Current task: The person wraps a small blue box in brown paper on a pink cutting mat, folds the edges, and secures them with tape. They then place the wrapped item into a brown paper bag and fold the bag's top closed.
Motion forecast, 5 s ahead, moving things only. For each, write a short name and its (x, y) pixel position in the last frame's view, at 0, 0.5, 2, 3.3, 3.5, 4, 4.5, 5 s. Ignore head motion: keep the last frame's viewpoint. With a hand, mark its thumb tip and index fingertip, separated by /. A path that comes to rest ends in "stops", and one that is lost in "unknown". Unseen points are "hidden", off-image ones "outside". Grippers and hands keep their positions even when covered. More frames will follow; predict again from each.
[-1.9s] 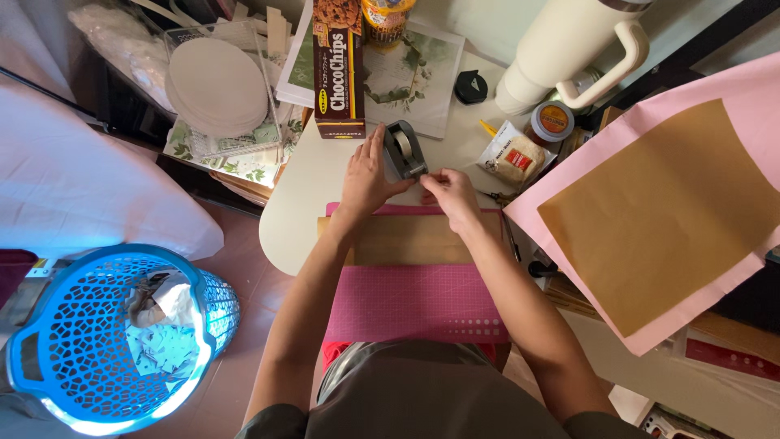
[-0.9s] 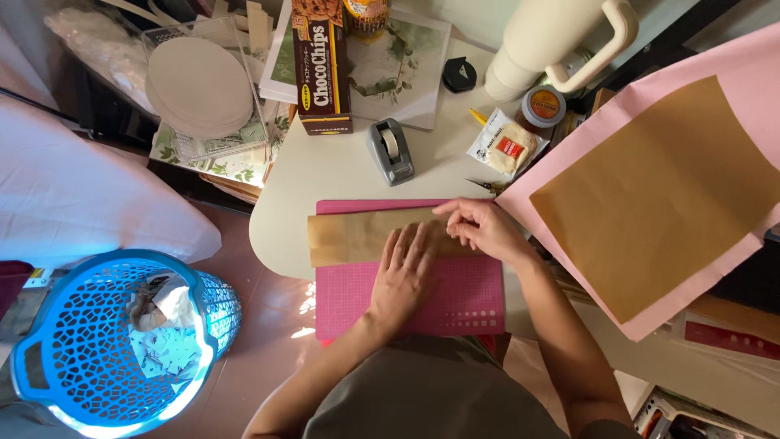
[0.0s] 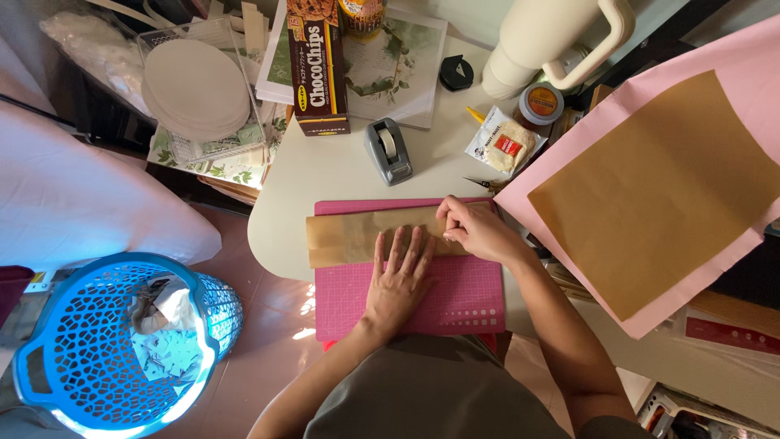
brown paper package: (396, 234) (397, 235) (394, 237) (419, 274) stops
left hand: (435, 278)/(431, 237) (440, 277)/(436, 236) (350, 266)/(346, 243) (379, 252)/(367, 227) (374, 250)/(367, 231) (363, 231)/(347, 207) (357, 227)/(346, 209) (358, 223)/(346, 211)
right hand: (446, 235)/(444, 218) (440, 234)/(448, 213) (381, 269)/(370, 220) (391, 239)/(376, 221) (390, 239)/(375, 223) (393, 239)/(392, 215) (386, 242)/(389, 207) (391, 243)/(383, 227)

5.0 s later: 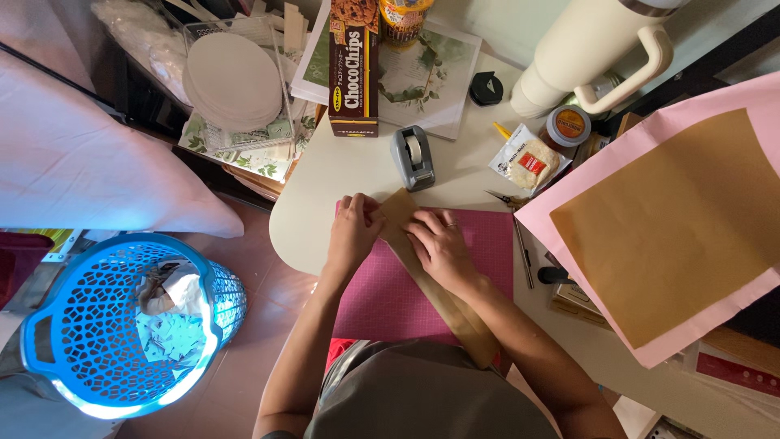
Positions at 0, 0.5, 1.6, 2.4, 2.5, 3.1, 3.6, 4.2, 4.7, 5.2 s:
left hand: (382, 219)/(372, 206) (380, 218)/(374, 205) (380, 215)/(371, 199) (392, 216)/(385, 209) (391, 219)/(386, 212) (399, 223)/(403, 217) (398, 221)/(392, 199) (394, 218)/(395, 210) (394, 214)/(386, 193) (394, 215)/(389, 206)
right hand: (413, 241)/(407, 225) (414, 244)/(404, 224) (402, 238)/(393, 218) (405, 231)/(401, 214) (415, 226)/(406, 208) (407, 207)/(419, 196) (405, 211)/(408, 204) (404, 226)/(403, 218) (411, 235)/(404, 223) (409, 235)/(405, 218)

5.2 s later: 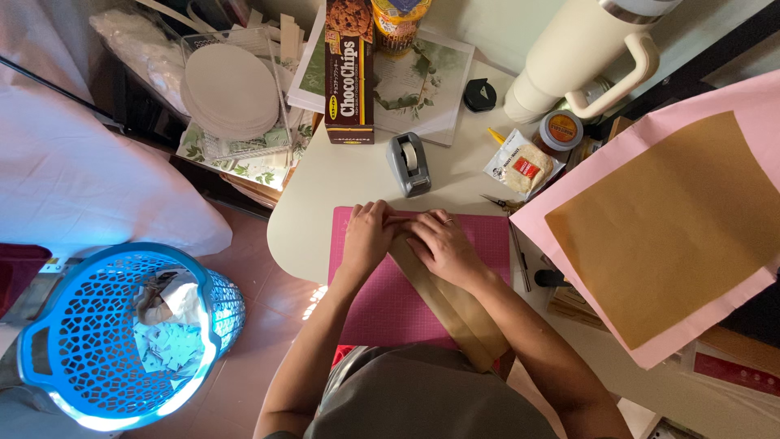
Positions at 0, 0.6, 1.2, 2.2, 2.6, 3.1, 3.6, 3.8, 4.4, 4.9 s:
left hand: (393, 223)/(388, 215) (406, 245)/(407, 240) (410, 266)/(420, 248) (423, 274)/(421, 245) (422, 274)/(421, 245) (421, 274)/(419, 245) (401, 253)/(408, 226) (410, 238)/(411, 224) (417, 241)/(414, 204) (417, 240)/(410, 203)
right hand: (409, 243)/(404, 226) (426, 252)/(421, 240) (434, 246)/(422, 235) (424, 173)/(423, 176) (422, 171)/(420, 174) (420, 172)/(420, 176) (420, 174)/(420, 176) (420, 175)/(420, 178) (422, 178)/(422, 181) (430, 193)/(429, 194)

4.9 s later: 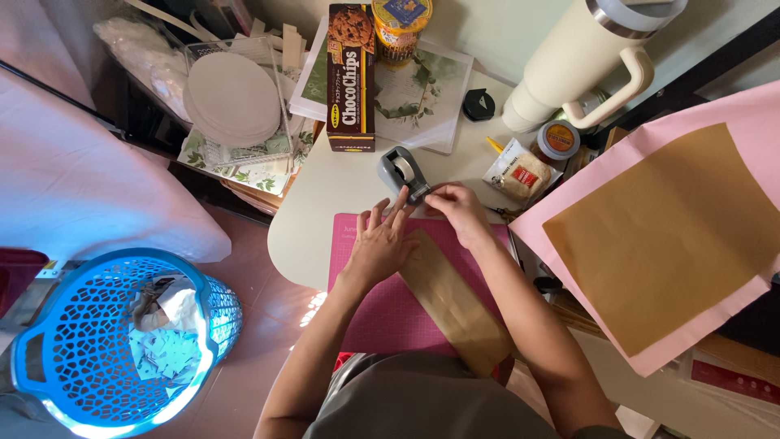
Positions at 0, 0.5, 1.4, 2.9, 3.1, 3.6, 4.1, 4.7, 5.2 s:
brown paper package: (452, 302) (451, 299) (449, 302) (452, 298) (427, 277) (423, 272) (413, 282) (411, 280) (405, 281)
left hand: (416, 245)/(408, 207) (416, 241)/(408, 202) (431, 287)/(424, 259) (411, 272)/(411, 253) (405, 264)/(431, 234) (400, 311)/(387, 248) (406, 285)/(384, 250) (389, 263)/(374, 249) (378, 265)/(365, 254)
right hand: (429, 197)/(427, 198) (429, 204)/(430, 203) (417, 245)/(407, 235) (435, 253)/(439, 224) (416, 322)/(434, 252) (417, 300)/(379, 275) (442, 278)/(459, 246) (425, 249)/(428, 226) (403, 237)/(405, 218)

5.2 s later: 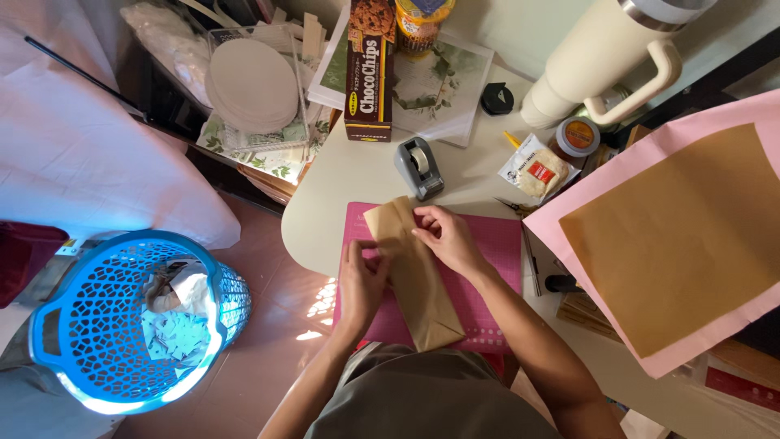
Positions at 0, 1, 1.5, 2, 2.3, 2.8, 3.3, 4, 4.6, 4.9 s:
brown paper package: (414, 274) (427, 272) (431, 272) (429, 272) (427, 273) stops
left hand: (388, 257)/(376, 246) (398, 262)/(400, 245) (390, 235)/(380, 211) (396, 208)/(386, 185) (393, 208)/(385, 193) (411, 259)/(407, 234) (411, 257)/(404, 237) (387, 247)/(396, 233) (357, 244)/(376, 231) (366, 239)/(377, 229)
right hand: (414, 231)/(417, 211) (413, 224)/(415, 220) (417, 219)/(416, 209) (423, 229)/(421, 220) (420, 233)/(414, 225) (411, 226)/(410, 222) (399, 221)/(405, 214) (412, 238)/(405, 232) (416, 251)/(401, 242) (418, 249)/(391, 245)

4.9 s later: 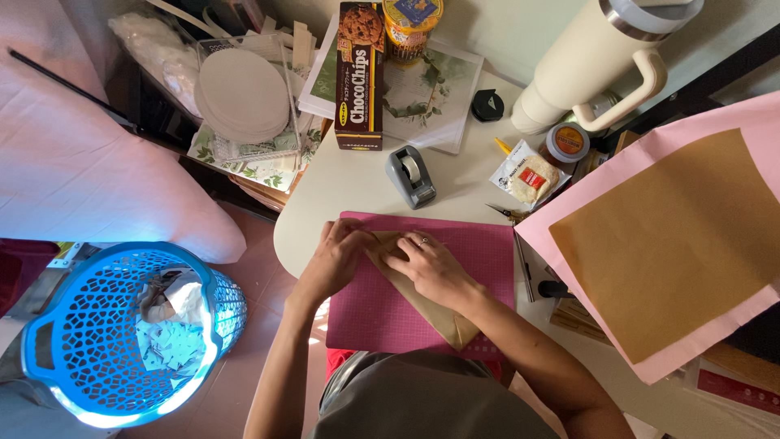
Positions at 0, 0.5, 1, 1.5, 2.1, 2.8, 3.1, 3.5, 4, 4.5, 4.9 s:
brown paper package: (423, 288) (423, 289) (424, 290) (424, 291) (427, 292) (433, 293) (436, 294) (437, 296) (438, 303) (439, 304) (439, 293)
left hand: (360, 249)/(371, 239) (366, 245)/(350, 234) (367, 246)/(353, 236) (367, 242)/(360, 223) (381, 252)/(383, 238) (389, 246)/(377, 236) (390, 244)/(384, 234) (398, 253)/(399, 239) (408, 270)/(412, 259) (410, 287)/(417, 266) (430, 300)/(426, 272)
right hand: (413, 258)/(386, 254) (414, 261)/(385, 256) (411, 263)/(383, 257) (414, 264)/(383, 259) (412, 262)/(393, 249) (417, 257)/(408, 251) (415, 260)/(407, 251) (421, 257)/(410, 240) (421, 260)/(407, 240) (420, 257)/(413, 248) (437, 233)/(428, 224)

